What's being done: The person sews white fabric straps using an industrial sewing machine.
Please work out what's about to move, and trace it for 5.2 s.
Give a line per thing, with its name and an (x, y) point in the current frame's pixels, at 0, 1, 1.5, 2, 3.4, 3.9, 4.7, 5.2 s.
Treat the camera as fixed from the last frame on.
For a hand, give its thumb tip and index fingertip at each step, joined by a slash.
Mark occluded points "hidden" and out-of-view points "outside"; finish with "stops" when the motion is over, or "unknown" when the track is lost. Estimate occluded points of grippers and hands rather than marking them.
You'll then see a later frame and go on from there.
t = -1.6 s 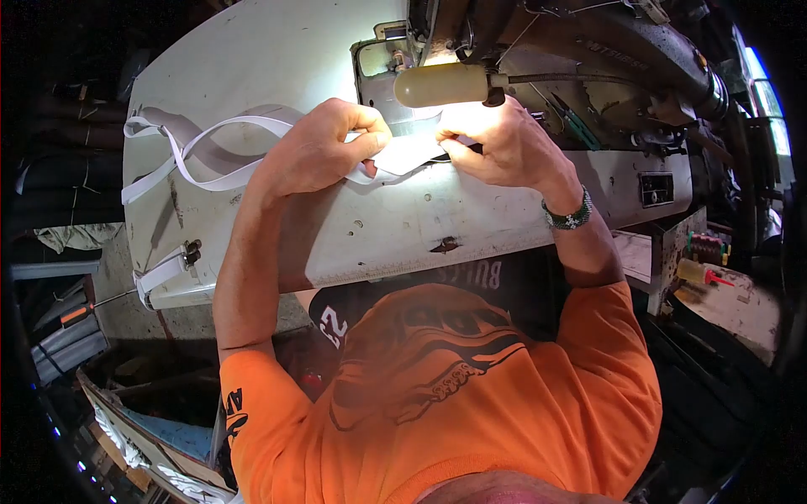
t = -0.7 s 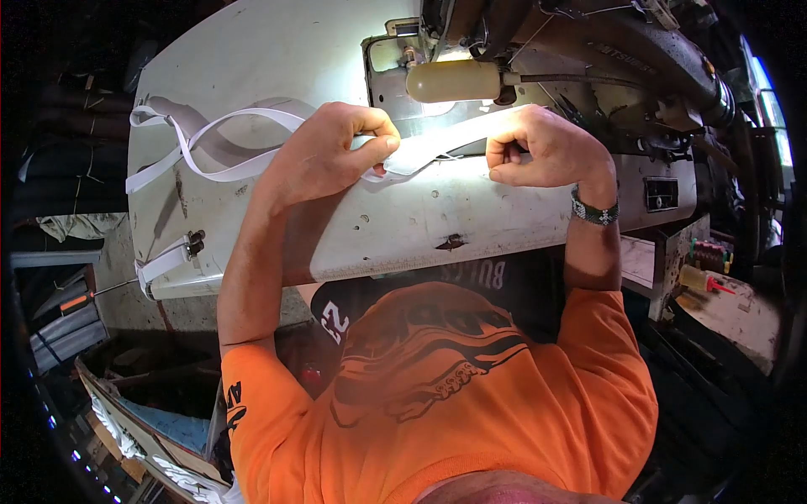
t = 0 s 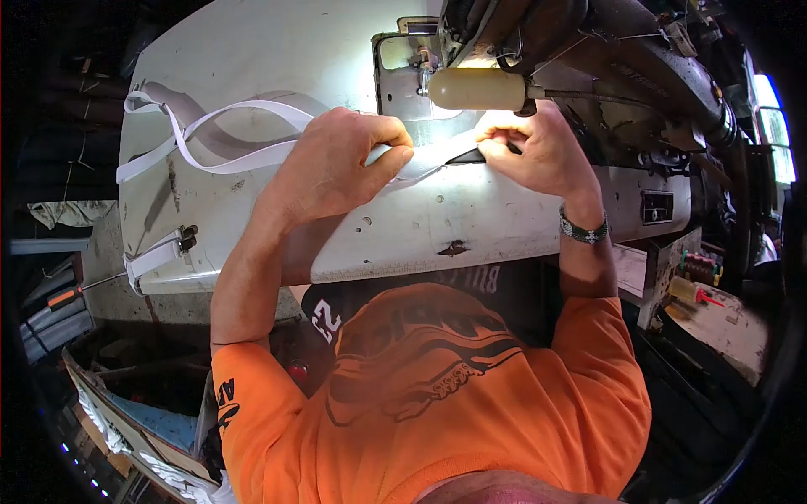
white suspender straps: (290, 115) (279, 116) (278, 120) (280, 166) (348, 124) (349, 128) (356, 122) (367, 124)
green thread snips: (587, 139) (587, 139) (587, 139) (587, 139) (587, 139) (587, 139) (557, 174) (475, 203)
left hand: (403, 152)/(396, 152) (402, 151)/(394, 153) (398, 155)/(387, 156) (412, 189)/(406, 185) (452, 187)/(452, 182) (436, 189)/(432, 184) (431, 180)/(423, 177) (433, 187)/(429, 187)
right hand: (490, 146)/(487, 140) (451, 156)/(458, 146) (478, 155)/(480, 172) (498, 170)/(504, 185) (478, 173)/(477, 158) (479, 174)/(475, 157) (561, 191)/(552, 158) (476, 217)/(481, 196)

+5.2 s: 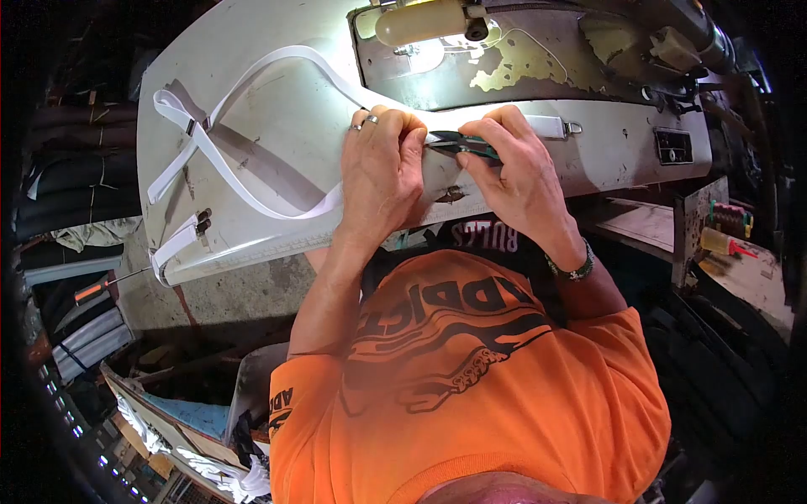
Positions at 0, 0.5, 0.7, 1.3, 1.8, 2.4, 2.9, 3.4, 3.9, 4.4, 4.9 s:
white suspender straps: (343, 86) (339, 84) (340, 84) (343, 86) (323, 56) (297, 33) stops
green thread snips: (464, 145) (464, 145) (463, 145) (473, 150) (532, 56) (540, 52) (547, 49) stops
left hand: (418, 135)/(412, 134) (419, 140)/(413, 132) (426, 143)/(421, 136) (435, 151)/(431, 142) (406, 106)/(395, 95) (402, 77)/(381, 40) (406, 69)/(384, 30) stops
right hand: (467, 159)/(468, 136) (468, 157)/(470, 136) (470, 157)/(472, 136) (468, 157)/(470, 138) (502, 89)/(502, 53) (523, 83)/(503, 63) unknown

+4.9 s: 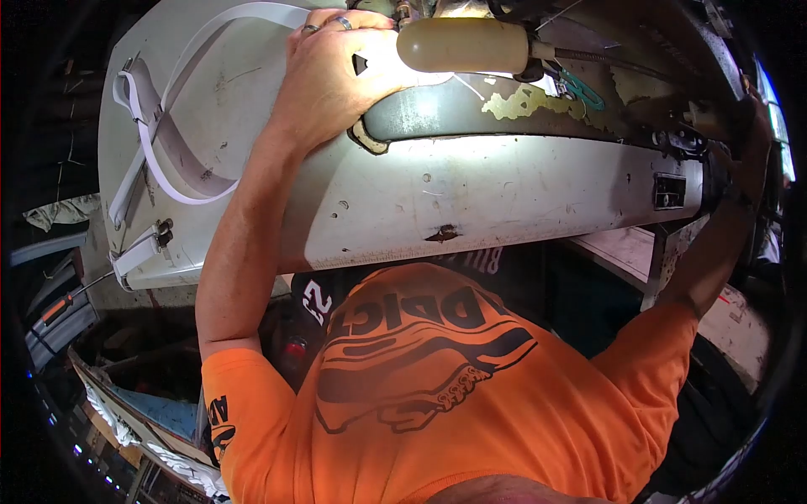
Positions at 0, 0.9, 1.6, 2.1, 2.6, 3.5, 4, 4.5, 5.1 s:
left hand: (406, 77)/(389, 26) (404, 78)/(390, 27) (401, 75)/(399, 34) (411, 75)/(395, 33) (408, 74)/(389, 32) (400, 61)/(380, 27) stops

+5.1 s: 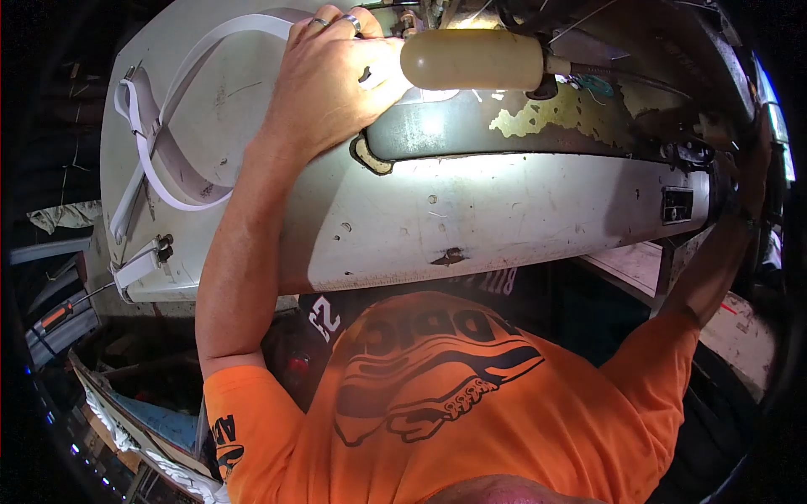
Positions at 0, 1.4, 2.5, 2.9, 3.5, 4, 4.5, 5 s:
white suspender straps: (272, 25) (251, 177) (244, 172) (246, 174) (261, 186) (256, 189) (254, 190) (203, 179)
left hand: (402, 78)/(381, 39) (399, 106)/(383, 102) (395, 82)/(359, 91) (396, 84)/(368, 88) (391, 95)/(382, 99) (403, 94)/(384, 94) (398, 88)/(387, 88) (324, 84)/(321, 45)
right hand: (765, 120)/(757, 102) (452, 125)/(440, 96) (458, 124)/(445, 105) (462, 122)/(450, 105) (468, 121)/(456, 104) (583, 150)/(564, 122) unknown

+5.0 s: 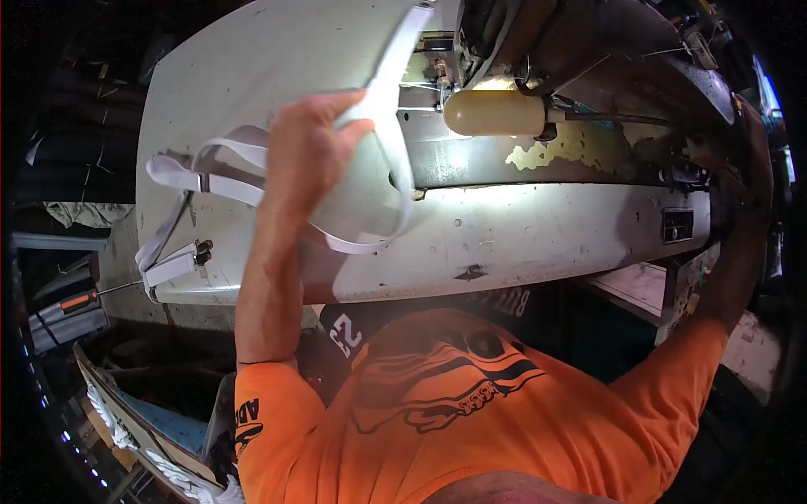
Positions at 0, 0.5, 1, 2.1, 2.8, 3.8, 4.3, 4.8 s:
white suspender straps: (255, 192) (302, 216) (222, 173) (204, 166) (239, 166) (237, 117) (235, 128) (214, 159)
left hand: (366, 119)/(364, 85) (310, 122)/(303, 102) (326, 118)/(305, 116) (295, 108)/(313, 104) (351, 90)/(330, 63) (131, 145)/(129, 134) (149, 169)/(139, 155) (159, 275)/(146, 253)
right hand: (753, 111)/(747, 91) (747, 112)/(736, 93) (746, 114)/(735, 97) (748, 111)/(736, 96) (750, 125)/(741, 102) (574, 158)/(582, 119) (574, 156)/(586, 123) (576, 159)/(590, 124)

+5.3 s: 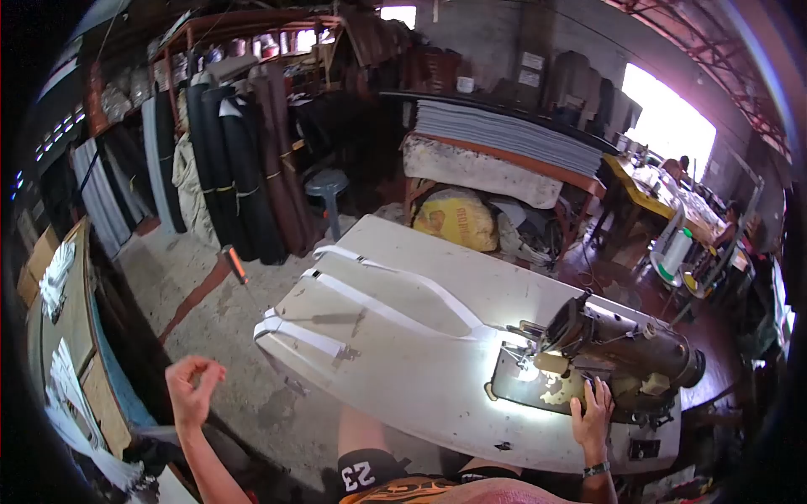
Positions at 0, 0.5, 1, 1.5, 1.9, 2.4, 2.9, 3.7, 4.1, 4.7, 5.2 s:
white suspender straps: hidden hidden hidden hidden (83, 444) hidden (143, 463) (493, 492) (440, 456) (450, 358) (453, 407)
left hand: (213, 366)/(216, 371) (107, 303)/(110, 307) unknown

